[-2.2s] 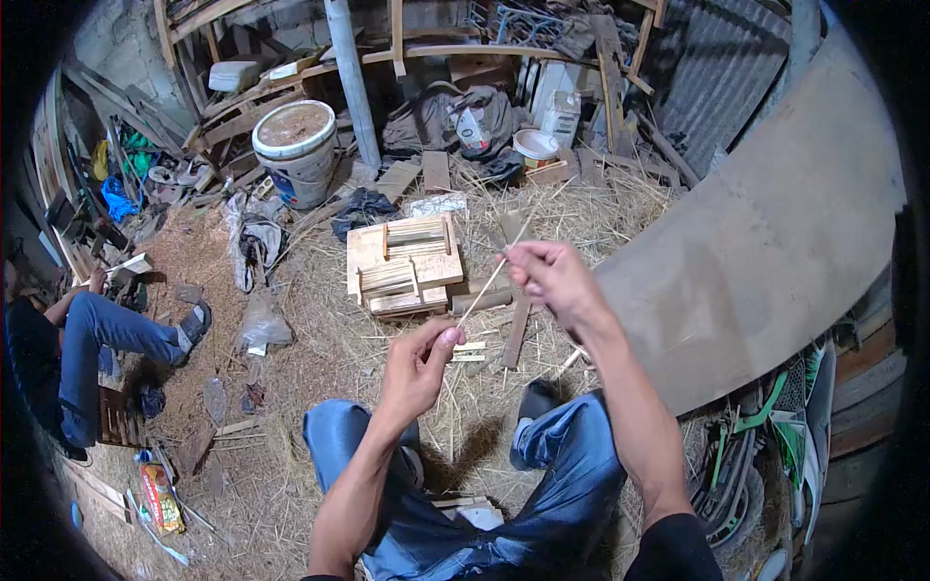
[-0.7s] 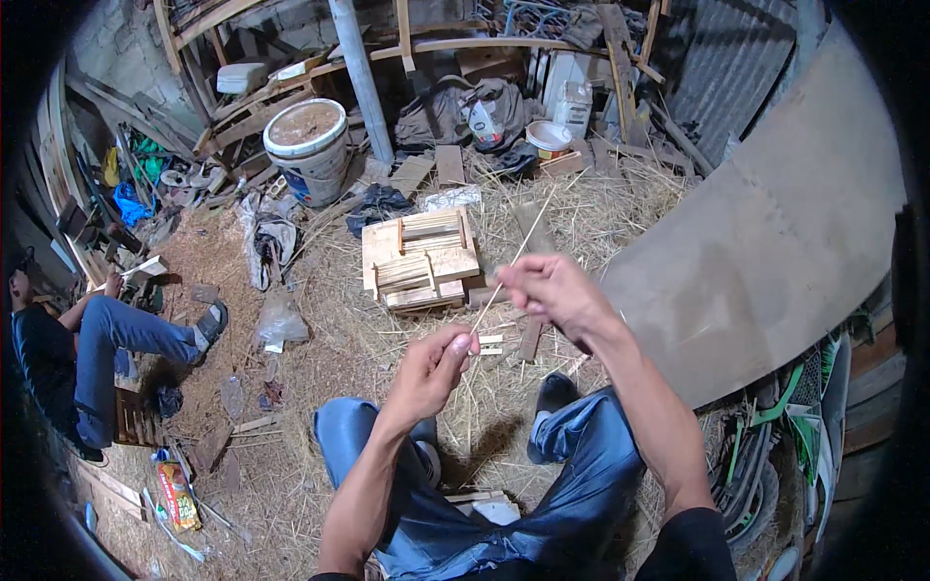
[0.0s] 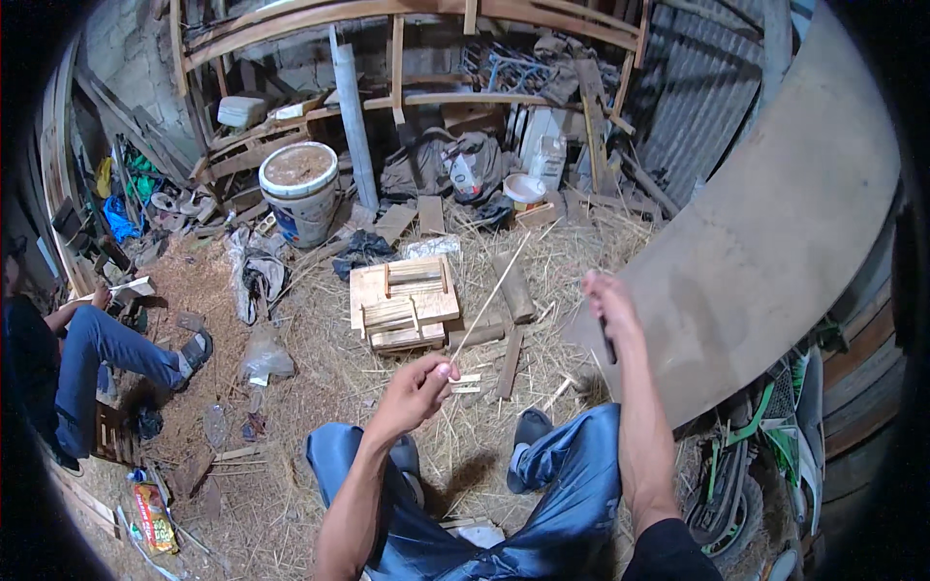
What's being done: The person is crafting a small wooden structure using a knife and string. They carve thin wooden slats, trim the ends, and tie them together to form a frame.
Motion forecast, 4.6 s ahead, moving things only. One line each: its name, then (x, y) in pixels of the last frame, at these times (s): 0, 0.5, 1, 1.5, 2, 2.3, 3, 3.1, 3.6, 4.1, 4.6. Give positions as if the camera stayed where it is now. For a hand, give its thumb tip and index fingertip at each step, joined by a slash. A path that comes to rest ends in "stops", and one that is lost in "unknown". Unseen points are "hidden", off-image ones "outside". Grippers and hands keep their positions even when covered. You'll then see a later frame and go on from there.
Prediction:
thin wooden stick: (490, 298) (470, 264) (413, 220) (414, 248) (408, 259) (470, 252) (471, 313) (470, 311) (447, 308) (454, 318) (458, 329)
black-handled knife: (603, 327) (532, 311) (482, 293) (488, 288) (490, 308) (508, 283) (515, 284) (516, 283) (485, 287) (507, 268) (513, 273)
left hand: (451, 368)/(458, 381) (465, 342)/(473, 343) (457, 279)/(455, 277) (392, 228)/(393, 229) (413, 245)/(412, 234) (469, 257)/(475, 249) (484, 290)/(490, 285) (485, 283)/(493, 277) (465, 271)/(474, 242) (473, 278)/(487, 255) (483, 293)/(497, 268)
right hand: (587, 276)/(585, 283) (523, 291)/(519, 291) (463, 283)/(460, 285) (473, 289)/(471, 292) (480, 289)/(478, 290) (493, 246)/(481, 247) (503, 255)/(496, 271) (504, 255)/(495, 266) (487, 277)/(490, 298) (497, 263)/(504, 276) (507, 272)/(502, 269)

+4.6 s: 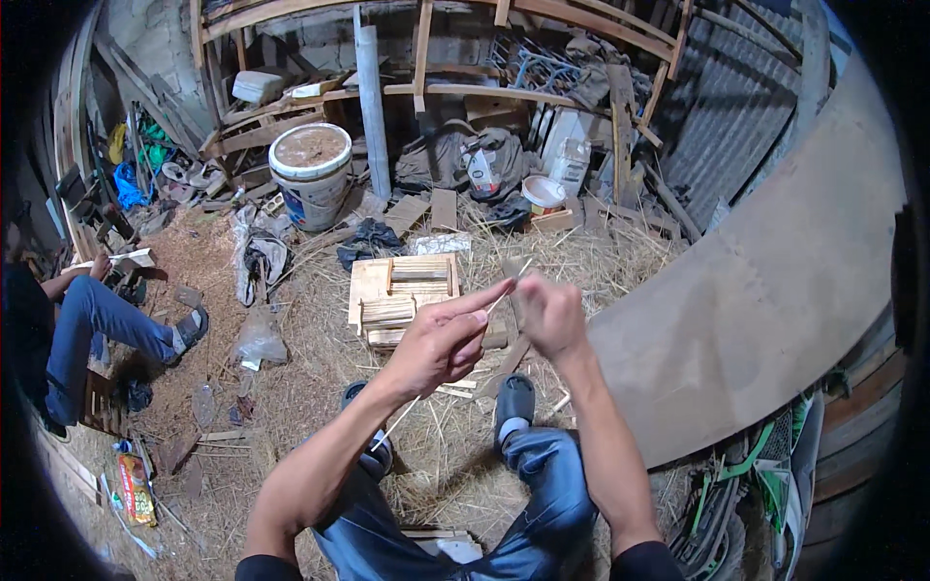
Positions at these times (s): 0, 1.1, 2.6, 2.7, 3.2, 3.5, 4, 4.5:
thin wooden stick: (453, 353) (445, 342) (442, 358) (442, 358) (441, 355) (459, 373) (432, 333) (441, 350)
black-handled knife: (523, 293) (497, 307) (509, 305) (509, 305) (512, 300) (585, 294) (530, 293) (521, 305)
left hand: (485, 318)/(505, 289) (475, 305)/(493, 271) (482, 303)/(496, 276) (483, 304)/(498, 277) (482, 303)/(501, 273) (503, 330)/(524, 302) (470, 288)/(479, 257) (476, 292)/(489, 262)
right hand: (516, 291)/(511, 288) (494, 305)/(494, 307) (492, 302)/(508, 251) (494, 300)/(510, 250) (495, 296)/(510, 253) (572, 258)/(567, 252) (517, 281)/(516, 265) (502, 295)/(502, 286)

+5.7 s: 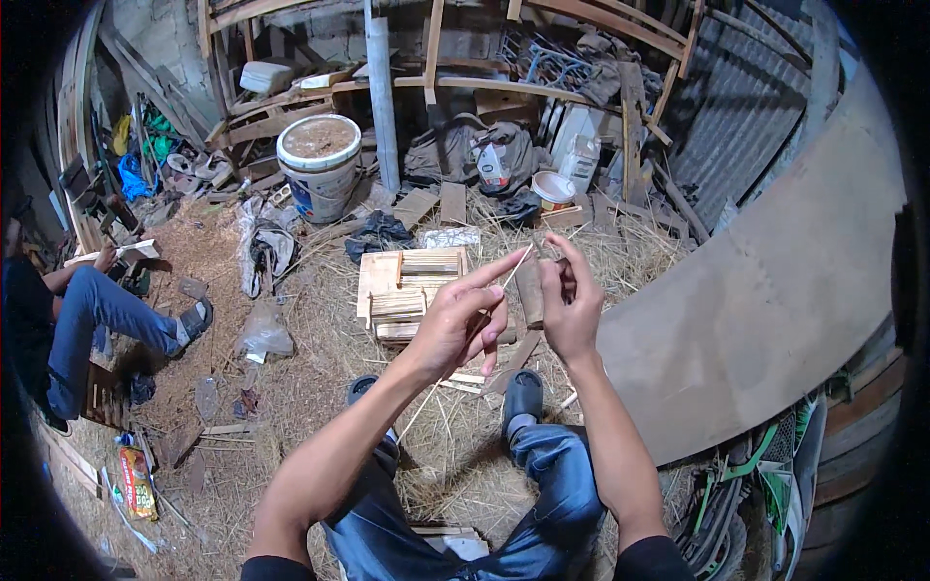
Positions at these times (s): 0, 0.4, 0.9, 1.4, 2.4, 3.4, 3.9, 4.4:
thin wooden stick: (465, 343) (460, 334) (474, 331) (471, 309) (473, 317) (463, 306) (485, 297) (525, 268)
black-handled knife: (561, 280) (542, 296) (588, 286) (587, 288) (537, 300) (546, 311) (530, 314) (500, 318)
left hand: (501, 288)/(518, 257) (496, 284)/(509, 269) (511, 308)/(503, 308) (498, 299)/(495, 289) (486, 292)/(478, 290) (485, 286)/(486, 287) (482, 303)/(482, 302) (477, 297)/(475, 303)
right hand: (544, 268)/(548, 241) (524, 287)/(532, 246) (562, 260)/(554, 263) (565, 256)/(558, 263) (512, 284)/(508, 290) (540, 270)/(526, 274) (524, 269)/(508, 272) (488, 289)/(482, 294)

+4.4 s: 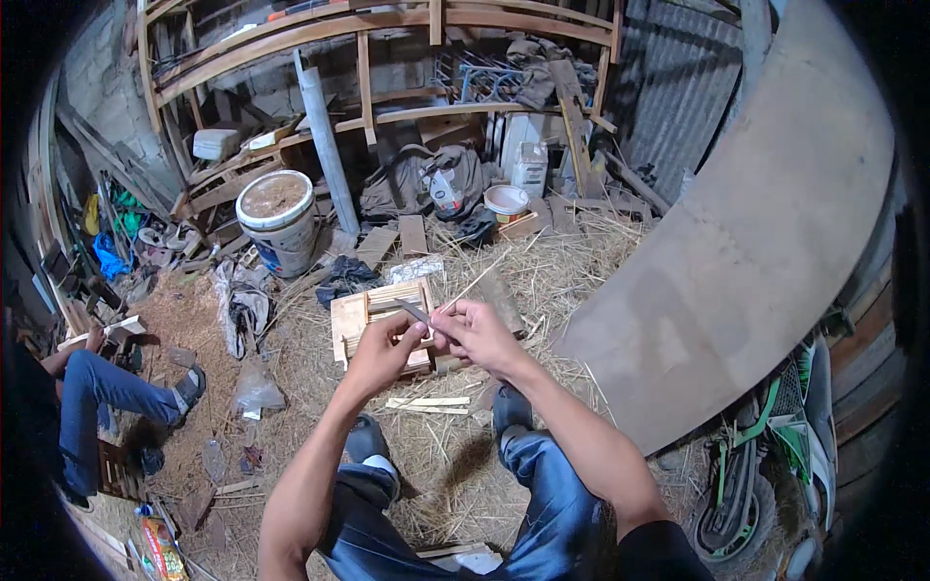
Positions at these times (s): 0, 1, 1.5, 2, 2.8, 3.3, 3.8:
thin wooden stick: (468, 289) (465, 276) (475, 274) (444, 280) (467, 297) (463, 281) (472, 287)
black-handled knife: (453, 341) (471, 342) (477, 357) (517, 329) (526, 332) (464, 354) (470, 348)
left hand: (426, 326)/(428, 331) (430, 316)/(431, 315) (433, 319)/(432, 318) (412, 318)/(410, 317) (428, 328)/(424, 327) (417, 319)/(413, 316) (427, 328)/(422, 326)
right hand: (436, 316)/(433, 322) (453, 316)/(442, 320) (448, 310)/(448, 312) (512, 268)/(503, 273) (508, 269)/(500, 272) (442, 306)/(430, 307) (450, 302)/(452, 312)

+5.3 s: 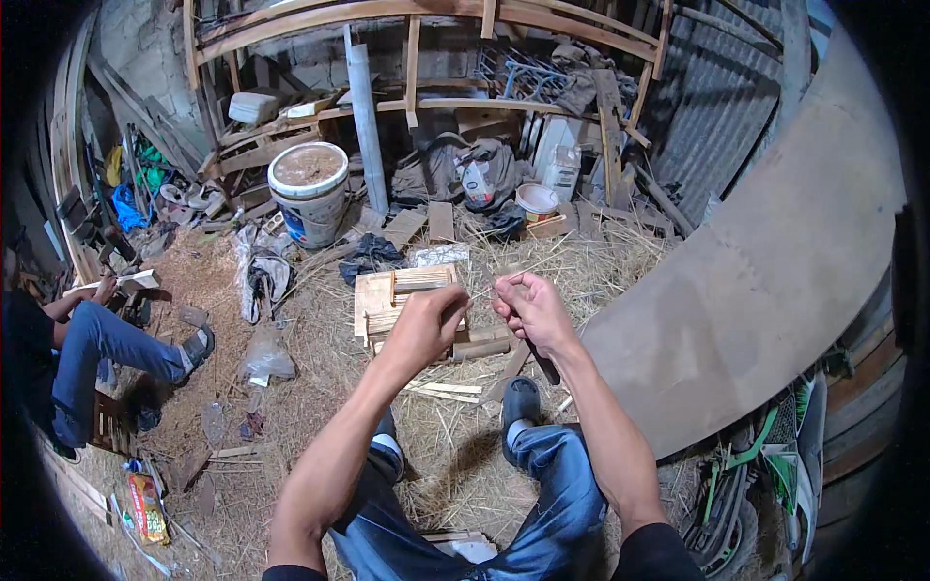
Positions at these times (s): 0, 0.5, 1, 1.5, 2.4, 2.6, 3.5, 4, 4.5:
thin wooden stick: (501, 282) (498, 274) (475, 279) (491, 277) (496, 290) (473, 282) (488, 296) (471, 272) (494, 282)
black-handled knife: (527, 337) (533, 329) (579, 314) (503, 334) (561, 321) (577, 322) (556, 328) (563, 329) (540, 330)
left hand: (466, 306)/(460, 302) (457, 302)/(449, 301) (441, 303)/(435, 301) (451, 298)/(442, 295) (451, 312)/(439, 315) (427, 309)/(419, 313) (446, 319)/(435, 324) (428, 304)/(422, 309) (448, 309)/(441, 310)
right hand: (498, 282)/(496, 287) (508, 275)/(506, 281) (582, 254)/(572, 258) (488, 280)/(482, 288) (554, 256)/(546, 268) (573, 257)/(562, 266) (534, 266)/(524, 283) (550, 267)/(537, 271) (522, 267)/(508, 277)

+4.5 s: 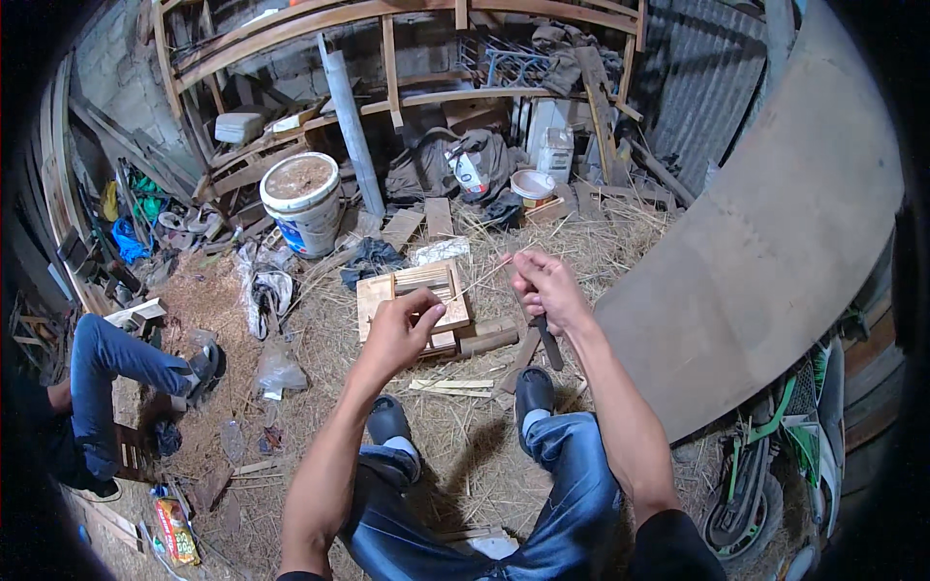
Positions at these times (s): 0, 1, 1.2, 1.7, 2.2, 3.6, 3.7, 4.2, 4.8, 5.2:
thin wooden stick: (487, 276) (450, 279) (446, 281) (474, 284) (466, 293) (423, 327) (415, 317) hidden hidden hidden
black-handled knife: (539, 321) (602, 300) (534, 323) (531, 319) (528, 314) (475, 322) (469, 323) (512, 328) (526, 332) (494, 308)
small frame of wooden slats: (432, 328) (432, 328) (432, 328) (432, 328) (432, 328) (432, 328) (432, 328) (432, 328) (440, 287) (401, 267)
left hand: (442, 308)/(436, 310) (408, 313)/(403, 317) (407, 314)/(402, 317) (427, 316)/(420, 322) (429, 317)/(422, 322) (391, 338)/(391, 332) (392, 329)/(394, 324) (401, 320)/(395, 316) (409, 330)/(401, 336) (359, 300)/(365, 302)
right hand: (513, 259)/(502, 270) (590, 242)/(583, 247) (515, 266)/(509, 269) (510, 259)/(508, 266) (525, 257)/(516, 264) (463, 315)/(464, 318) (460, 321)/(463, 324) (490, 313)/(488, 315) (488, 312)/(492, 313) (470, 300)/(473, 298)

